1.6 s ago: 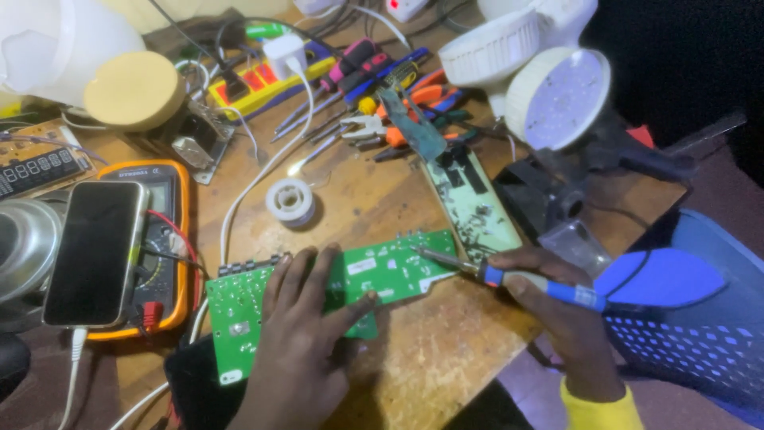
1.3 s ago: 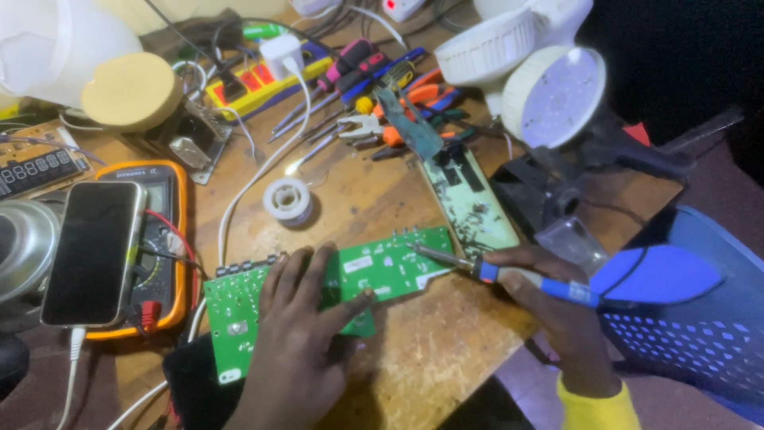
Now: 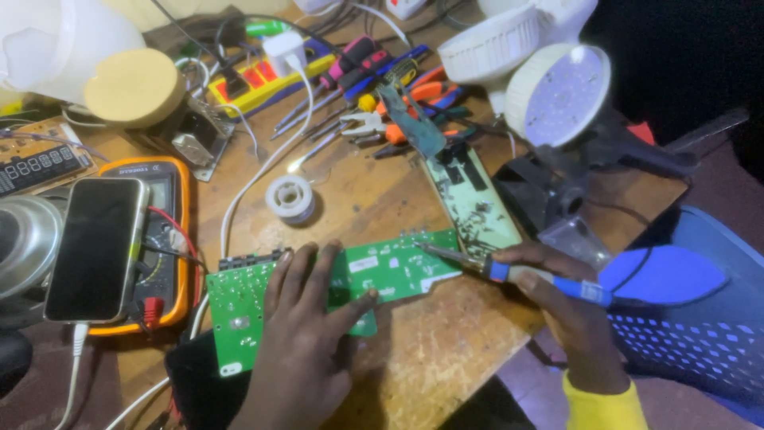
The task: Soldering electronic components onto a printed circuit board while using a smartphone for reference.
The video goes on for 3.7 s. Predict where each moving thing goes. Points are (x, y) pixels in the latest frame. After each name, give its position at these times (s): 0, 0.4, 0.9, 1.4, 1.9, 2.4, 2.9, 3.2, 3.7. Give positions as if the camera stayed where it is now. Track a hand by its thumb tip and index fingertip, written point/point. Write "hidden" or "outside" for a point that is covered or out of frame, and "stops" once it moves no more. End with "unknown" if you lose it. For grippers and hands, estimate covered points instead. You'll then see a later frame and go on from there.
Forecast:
blue soldering iron: (525, 276) (514, 280) (501, 294) (493, 306) (471, 324) (486, 306) (490, 295) (488, 294) (512, 290)
left hand: (355, 348)/(375, 298) (357, 345)/(374, 296) (359, 344)/(377, 293) (361, 341)/(376, 293) (360, 343)/(378, 293) (366, 336)/(376, 293) (376, 335)/(378, 294) stops
right hand: (519, 273)/(500, 258) (504, 276)/(489, 261) (496, 285)/(483, 267) (485, 297)/(473, 275) (465, 322)/(460, 294) (481, 300)/(466, 277) (486, 289)/(471, 268) (487, 292)/(470, 267) (509, 283)/(489, 264)

